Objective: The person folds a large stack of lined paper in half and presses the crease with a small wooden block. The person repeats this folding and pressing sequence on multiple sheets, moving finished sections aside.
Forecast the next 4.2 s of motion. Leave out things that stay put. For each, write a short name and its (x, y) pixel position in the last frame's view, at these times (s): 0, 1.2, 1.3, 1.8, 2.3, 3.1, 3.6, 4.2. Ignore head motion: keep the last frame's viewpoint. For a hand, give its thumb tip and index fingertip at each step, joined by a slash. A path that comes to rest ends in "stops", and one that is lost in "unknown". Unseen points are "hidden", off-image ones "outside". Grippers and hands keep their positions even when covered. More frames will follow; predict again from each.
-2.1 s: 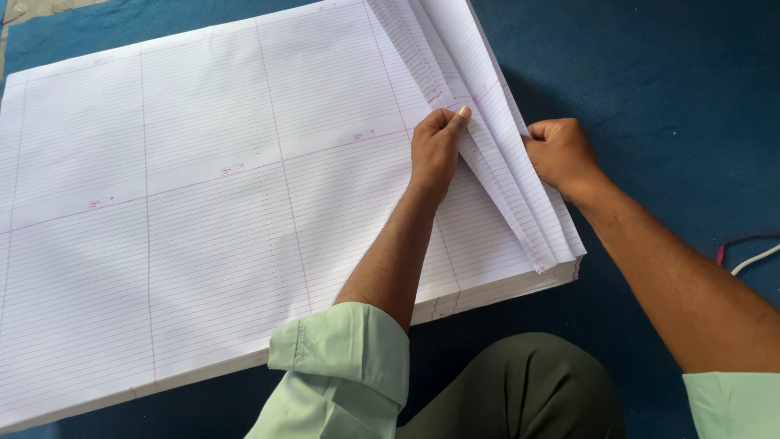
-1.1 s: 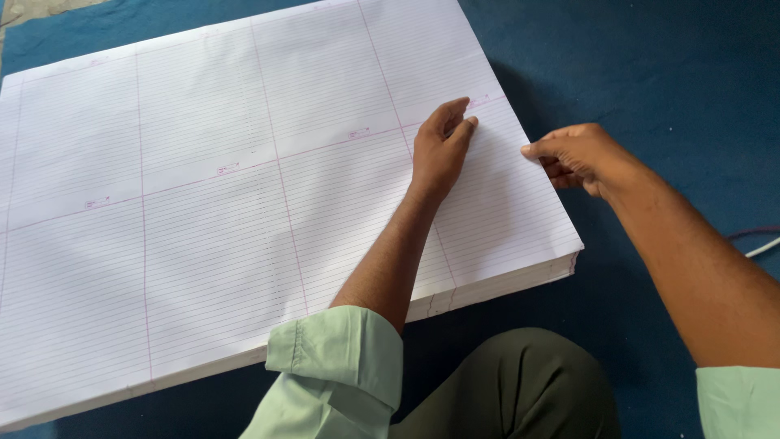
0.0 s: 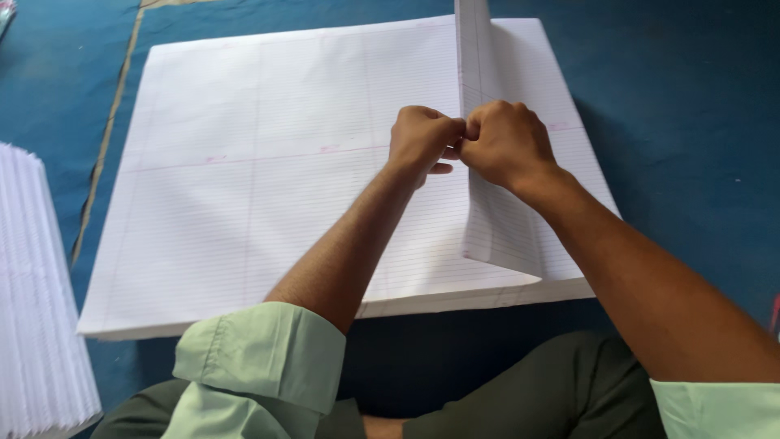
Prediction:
bunch of large lined paper sheets: (335, 159) (352, 136) (349, 137) (336, 139) (327, 144) (325, 141) (324, 142) (331, 140)
left hand: (465, 128)/(458, 138) (301, 158)/(296, 164) (294, 157)/(285, 163) (248, 161)/(232, 164) (217, 158)/(206, 163) (214, 161)/(206, 166) (209, 164)/(206, 164) (239, 157)/(229, 139)
right hand: (460, 147)/(472, 157) (422, 147)/(450, 105) (421, 147)/(446, 105) (399, 149)/(423, 100) (390, 144)/(411, 99) (401, 115)/(413, 87) (399, 126)/(412, 91) (395, 136)/(414, 99)

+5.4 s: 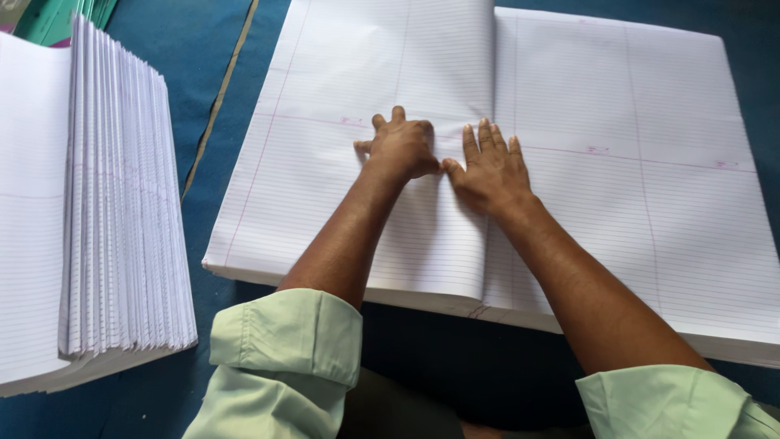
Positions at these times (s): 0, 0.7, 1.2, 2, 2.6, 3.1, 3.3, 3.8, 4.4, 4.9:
bunch of large lined paper sheets: (366, 140) (329, 126) (299, 128) (278, 127) (281, 124) (304, 119) (312, 122) (313, 124) (306, 126) (299, 141)
small brown wooden block: hidden hidden hidden hidden (720, 247) (658, 164) (591, 153) (449, 149) (449, 156) (452, 127)
left hand: (446, 170)/(431, 146) (405, 167)/(396, 130) (372, 174)/(362, 134) (344, 174)/(335, 128) (351, 171)/(342, 126) (380, 165)/(371, 114) (387, 166)/(380, 115) (392, 165)/(386, 115) (385, 173)/(377, 120) (378, 192)/(371, 131)
right hand: (446, 160)/(468, 127) (516, 163)/(520, 137) (639, 182)/(642, 165) (680, 274)/(688, 282) (710, 230)/(721, 231) (647, 152)/(655, 131) (575, 146)/(574, 112) (442, 155)/(425, 118) (442, 165)/(426, 133) (447, 137)/(427, 105)

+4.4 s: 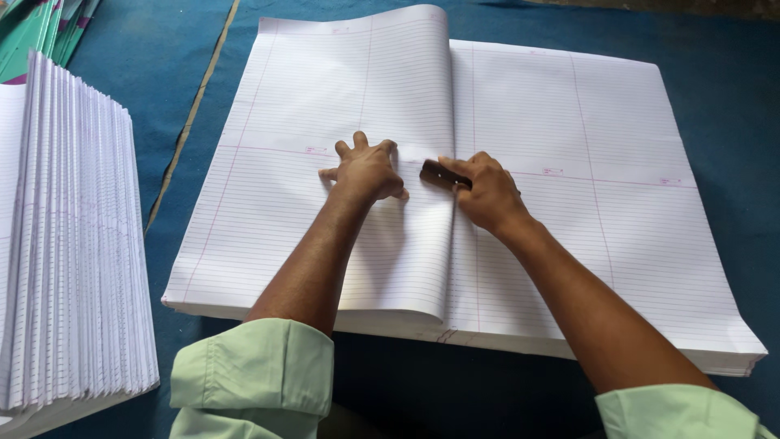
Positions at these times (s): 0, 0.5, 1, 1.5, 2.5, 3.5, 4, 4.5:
bunch of large lined paper sheets: (331, 159) (326, 173) (320, 184) (311, 204) (301, 213) (308, 197) (317, 181) (320, 173)
small brown wooden block: (466, 180) (465, 154) (466, 127) (463, 102) (457, 73) (451, 135) (451, 159) (450, 181)
left hand: (407, 198)/(395, 150) (403, 216)/(391, 161) (399, 226)/(386, 172) (393, 241)/(381, 189) (383, 262)/(370, 206) (386, 235)/(373, 180) (392, 217)/(378, 166) (395, 208)/(378, 161)
right hand: (460, 189)/(443, 161) (460, 163)/(441, 136) (457, 132)/(443, 105) (452, 104)/(445, 76) (452, 78)/(450, 48) (441, 141)/(432, 114) (442, 167)/(426, 141) (445, 189)/(426, 165)

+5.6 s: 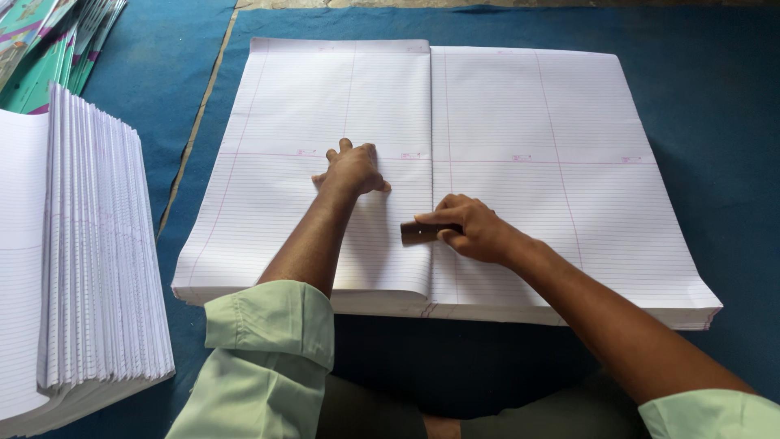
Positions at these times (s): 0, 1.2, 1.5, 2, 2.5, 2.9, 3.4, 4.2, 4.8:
bunch of large lined paper sheets: (322, 165) (317, 157) (316, 156) (320, 156) (325, 158) (333, 158) (341, 158) (366, 160) (420, 161)
small brown wooden block: (444, 229) (440, 270) (443, 247) (531, 177) (573, 174) (590, 172) stops
left hand: (392, 191)/(375, 155) (387, 187)/(368, 146) (386, 184)/(367, 144) (387, 184)/(368, 146) (396, 187)/(377, 152) (403, 183)/(384, 151) (410, 184)/(388, 159) (337, 166)/(329, 154) (308, 160)/(303, 161)
right hand: (438, 236)/(414, 221) (451, 279)/(420, 274) (451, 262)/(419, 251) (531, 174)/(524, 149) (575, 170)/(572, 162) (503, 170)/(509, 161) (448, 160)/(457, 159) (461, 146)/(462, 156) (521, 139)/(524, 148)

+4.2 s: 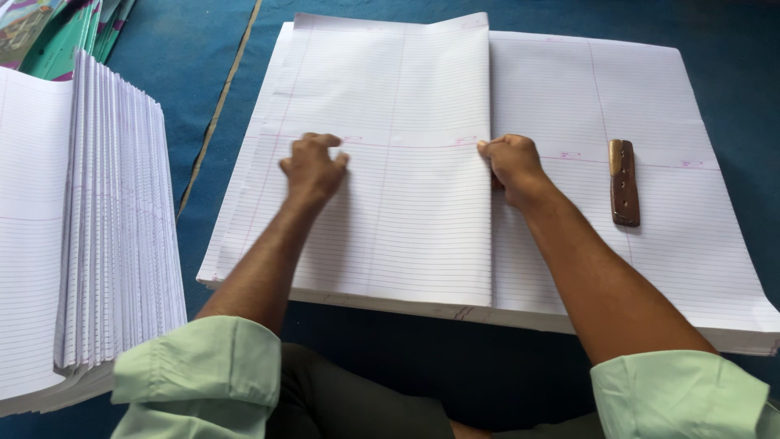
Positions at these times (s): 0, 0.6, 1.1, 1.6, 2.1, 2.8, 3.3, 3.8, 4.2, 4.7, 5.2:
bunch of large lined paper sheets: (378, 152) (434, 157) (427, 154) (405, 152) (401, 153) (392, 153) (390, 153) (390, 155) (390, 158) stops
left hand: (348, 157)/(341, 144) (318, 149)/(313, 150) (326, 155)/(323, 153) (332, 156)/(330, 149) (335, 157)/(335, 149) (345, 161)/(334, 152) (352, 165)/(337, 154) (349, 164)/(337, 157) (348, 166)/(339, 157) (346, 153)/(334, 156) (339, 152)/(333, 141)
right hand: (479, 143)/(480, 154) (545, 139)/(547, 149) (533, 117)/(524, 122) (450, 160)/(457, 137) (451, 161)/(468, 126) (406, 166)/(423, 127) (407, 164)/(421, 131) (421, 145)/(440, 112) (418, 150)/(437, 115) (413, 157)/(435, 116) (412, 159)/(434, 121)

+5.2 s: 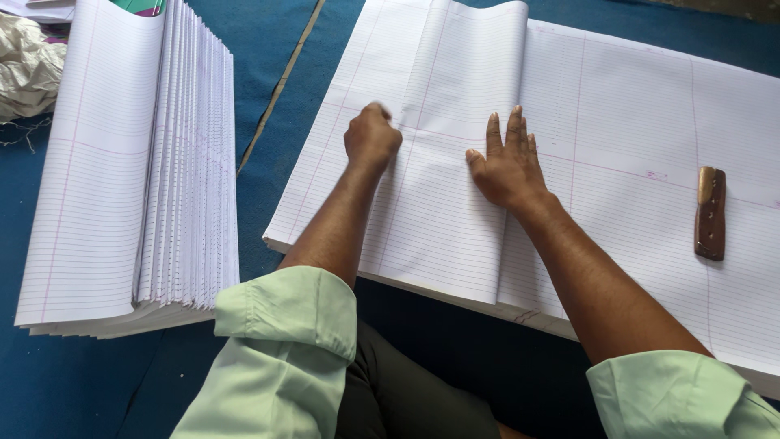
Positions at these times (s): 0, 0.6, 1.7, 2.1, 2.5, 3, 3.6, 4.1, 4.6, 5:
bunch of large lined paper sheets: (448, 149) (448, 147) (445, 144) (442, 138) (439, 139) (440, 138) (442, 143) (442, 147) (443, 153) (445, 165)
small brown wooden block: (711, 213) (711, 213) (711, 213) (711, 213) (703, 212) (651, 186) (531, 177) (530, 182) (526, 137) (530, 102)
left hand: (395, 131)/(392, 119) (407, 134)/(408, 143) (444, 192)/(423, 158) (443, 188)/(423, 145) (441, 186)/(424, 141) (442, 187)/(423, 144) (444, 192)/(426, 144) (442, 200)/(442, 131) (440, 211)/(440, 138) (444, 221)/(444, 143)
right hand: (469, 151)/(497, 115) (452, 157)/(490, 122) (548, 147)/(564, 131) (650, 187)/(661, 166) (668, 206)/(686, 218) (621, 193)/(629, 189) (512, 186)/(495, 157) (510, 196)/(499, 166) (512, 154)/(501, 123) (518, 123)/(508, 93)

